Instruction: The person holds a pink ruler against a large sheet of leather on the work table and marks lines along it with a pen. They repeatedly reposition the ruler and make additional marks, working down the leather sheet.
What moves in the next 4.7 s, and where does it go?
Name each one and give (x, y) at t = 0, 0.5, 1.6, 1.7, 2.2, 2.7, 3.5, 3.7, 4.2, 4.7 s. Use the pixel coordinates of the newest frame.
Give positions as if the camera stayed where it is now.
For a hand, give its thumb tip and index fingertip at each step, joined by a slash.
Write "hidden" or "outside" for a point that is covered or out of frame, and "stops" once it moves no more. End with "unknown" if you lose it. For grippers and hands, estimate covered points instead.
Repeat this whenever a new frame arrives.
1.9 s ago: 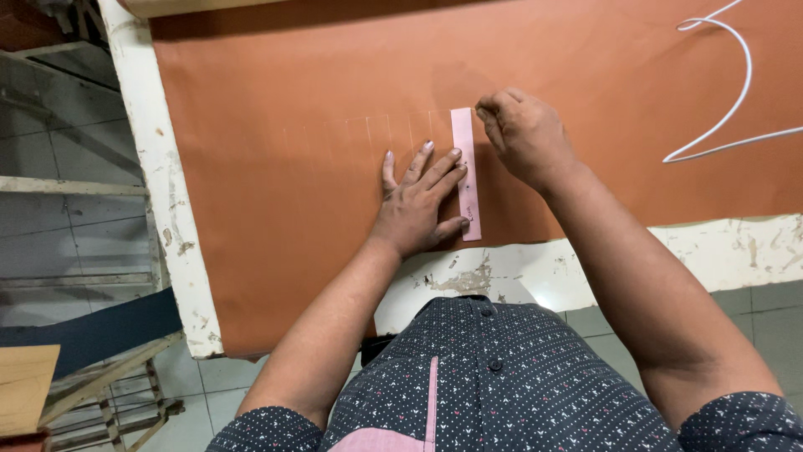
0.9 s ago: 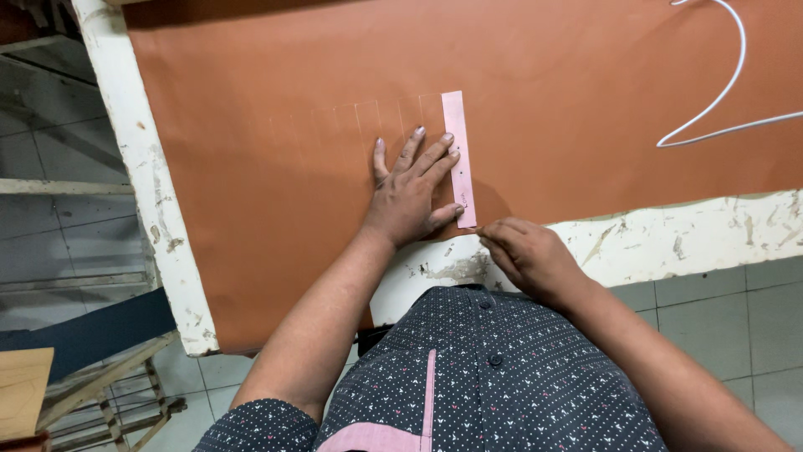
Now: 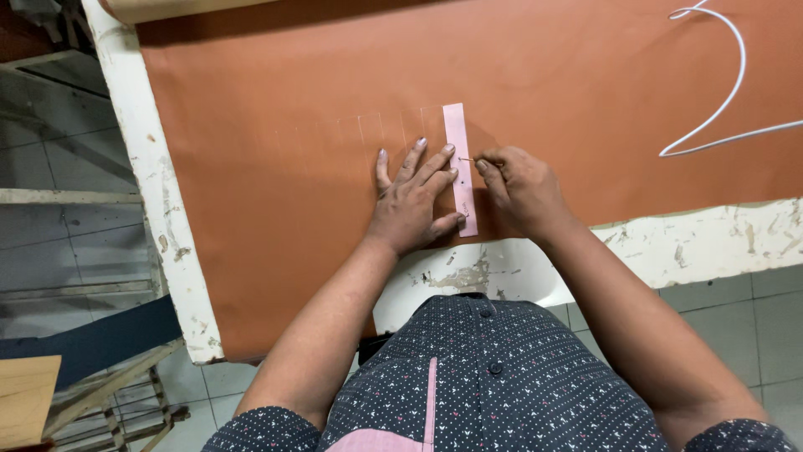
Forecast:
pink ruler strip: (460, 169) (459, 167) (474, 162) stops
thin marking pen: (478, 159) (519, 165) (508, 199) (507, 199) (513, 162) (520, 120) (502, 88) (503, 104) (513, 232) (522, 234)
left hand: (461, 219)/(452, 179) (455, 214)/(452, 170) (467, 207)/(466, 161) (468, 206)/(466, 159) (474, 215)/(468, 160) (477, 215)/(471, 162) stops
right hand: (480, 161)/(484, 157) (512, 169)/(512, 175) (494, 228)/(490, 193) (493, 228)/(489, 193) (494, 229)/(490, 194) (513, 124)/(510, 126) (488, 85)/(491, 83) (494, 104)/(495, 102) (513, 240)/(514, 234) (504, 232)/(501, 226)

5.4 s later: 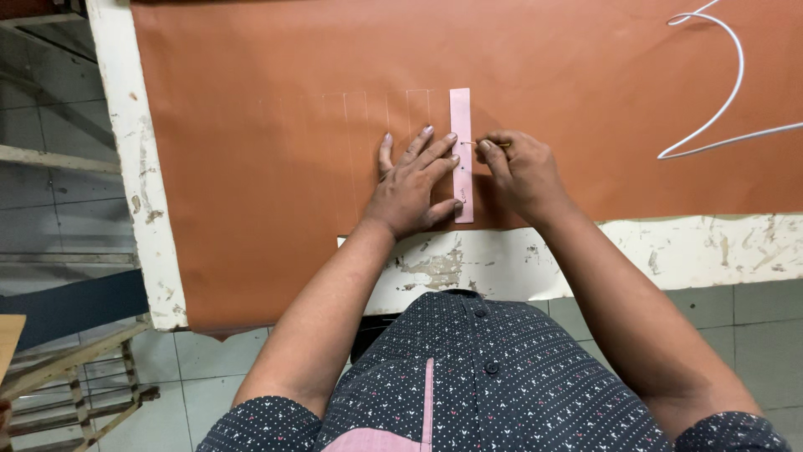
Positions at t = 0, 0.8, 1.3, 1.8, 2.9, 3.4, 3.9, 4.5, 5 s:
pink ruler strip: (462, 156) (460, 152) (478, 152) stops
thin marking pen: (482, 143) (509, 189) hidden hidden (523, 92) (509, 77) (509, 151) (508, 227) (501, 172)
left hand: (458, 208)/(455, 163) (455, 202)/(454, 154) (473, 198)/(475, 151) (473, 196)/(475, 149) (475, 204)/(474, 153) unknown
right hand: (484, 142)/(482, 141) (505, 194)/(504, 183) (490, 222)/(491, 191) (489, 222)/(490, 191) (513, 85)/(505, 85) (491, 64)/(492, 69) (496, 156)/(502, 154) (503, 235)/(507, 229) (506, 177)/(508, 172)

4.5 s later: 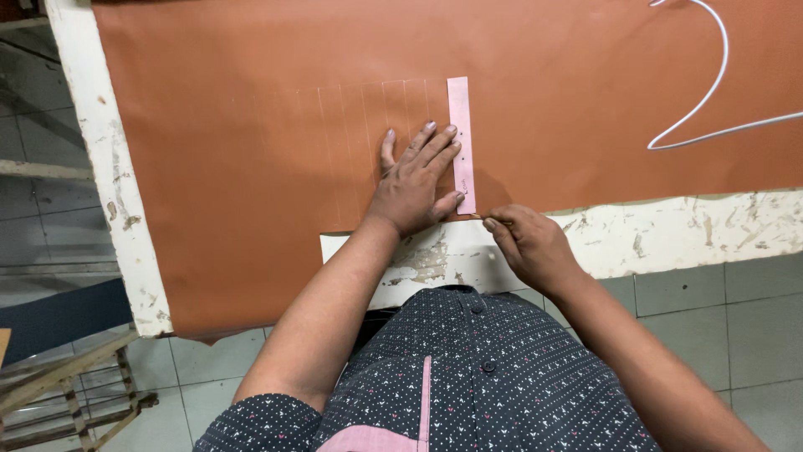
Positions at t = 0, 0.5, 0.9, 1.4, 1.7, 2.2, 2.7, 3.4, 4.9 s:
pink ruler strip: (462, 146) (462, 146) (461, 146) (459, 146) (473, 142) (478, 143) stops
thin marking pen: (493, 217) (484, 162) (481, 133) hidden hidden hidden hidden hidden hidden
left hand: (457, 197)/(455, 145) (457, 197)/(454, 148) (458, 198)/(455, 147) (455, 192)/(454, 145) (469, 191)/(468, 142) (473, 192)/(471, 144) (470, 196)/(468, 140) (474, 198)/(469, 142) (475, 200)/(476, 140)
right hand: (488, 225)/(492, 220) (488, 166)/(490, 162) (482, 130)/(483, 130) (507, 168)/(506, 167) (498, 213)/(500, 188) (488, 212)/(493, 186) (486, 214)/(493, 186) (505, 176)/(503, 169) (497, 154)/(509, 148)

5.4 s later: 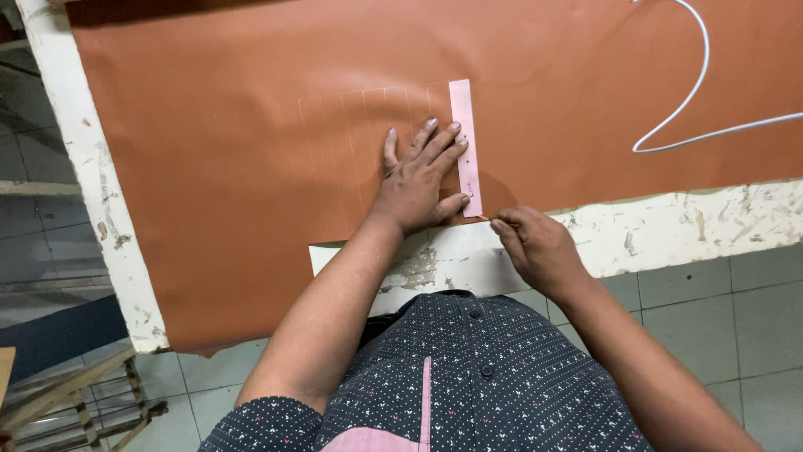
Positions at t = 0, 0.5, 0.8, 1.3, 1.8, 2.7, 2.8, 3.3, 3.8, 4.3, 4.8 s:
pink ruler strip: (465, 148) (465, 147) (464, 149) (464, 149) (457, 154) (481, 161) (482, 160) (519, 163) (485, 145) stops
thin marking pen: (498, 220) (488, 180) (483, 165) (481, 138) (547, 175) hidden hidden hidden hidden (513, 178) (512, 176)
left hand: (462, 201)/(461, 143) (460, 202)/(457, 153) (461, 202)/(458, 154) (462, 203)/(457, 156) (450, 194)/(443, 143) (454, 187)/(463, 152) (451, 184)/(453, 144) (440, 187)/(440, 147) (478, 187)/(475, 128) (476, 193)/(472, 132) (479, 197)/(476, 132)
right hand: (495, 226)/(499, 221) (491, 187)/(491, 182) (482, 165)/(490, 163) (480, 138)/(487, 135) (549, 182)/(544, 166) (525, 205)/(509, 178) (498, 187)/(480, 160) (524, 164)/(532, 157) (505, 190)/(503, 152) (500, 200)/(496, 157) (499, 201)/(496, 157)

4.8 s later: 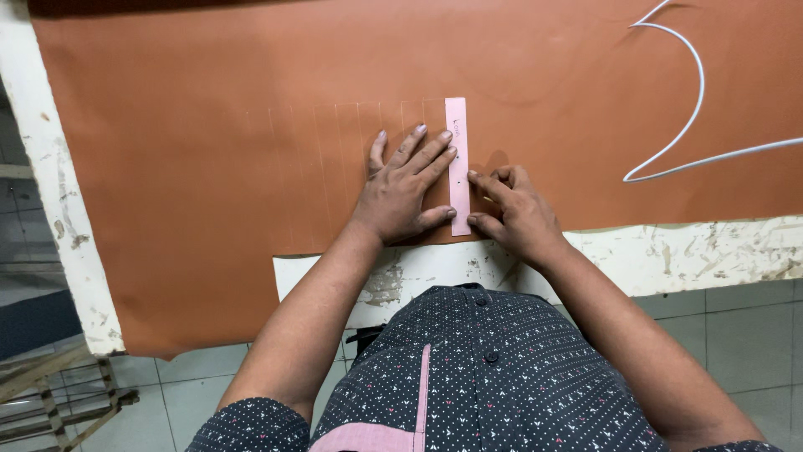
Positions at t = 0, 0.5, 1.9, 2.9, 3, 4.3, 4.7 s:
pink ruler strip: (458, 166) (459, 166) (459, 166) (458, 165) (458, 165) (479, 165) (477, 165)
thin marking pen: (487, 196) hidden hidden (483, 189) (482, 187) (508, 196) (501, 204)
left hand: (452, 214)/(452, 150) (453, 215)/(451, 149) (453, 215)/(457, 159) (452, 214)/(449, 161) (453, 215)/(450, 162) (472, 213)/(472, 154) (469, 213)/(470, 154)
right hand: (473, 219)/(472, 175) (481, 184)/(476, 170) (474, 144)/(482, 141) (486, 196)/(487, 192) (484, 191)/(485, 187) (498, 220)/(500, 182) (491, 228)/(490, 186)

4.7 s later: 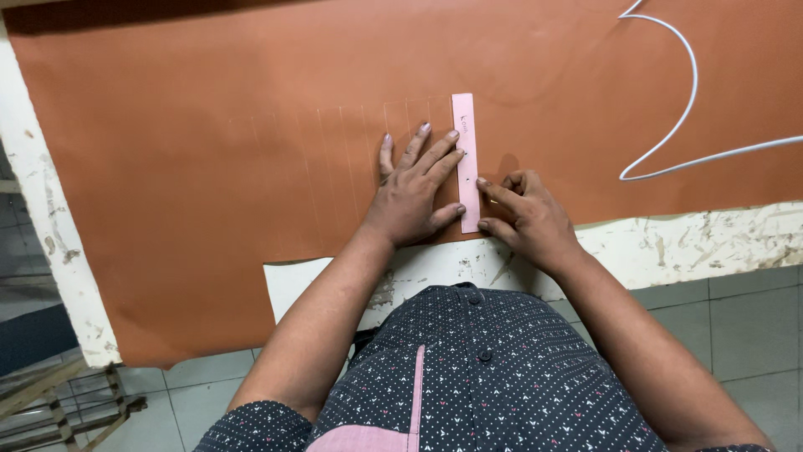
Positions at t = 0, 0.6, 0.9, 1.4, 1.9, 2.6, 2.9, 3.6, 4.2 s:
thin marking pen: (493, 201) (493, 201) (498, 196) (500, 86) (495, 88) (499, 235) (499, 240) (487, 189) (484, 161)
left hand: (461, 211)/(459, 152) (463, 217)/(463, 157) (462, 217)/(463, 159) (462, 216)/(464, 159) (463, 218)/(465, 159) (462, 216)/(462, 158) (460, 217)/(461, 158) (462, 217)/(457, 169) (461, 217)/(457, 166)
right hand: (483, 226)/(481, 183) (484, 227)/(480, 185) (491, 201)/(486, 177) (486, 85)/(480, 84) (488, 84)/(490, 85) (498, 242)/(502, 235) (497, 247)/(499, 240) (489, 193)/(492, 188) (480, 164)/(486, 161)

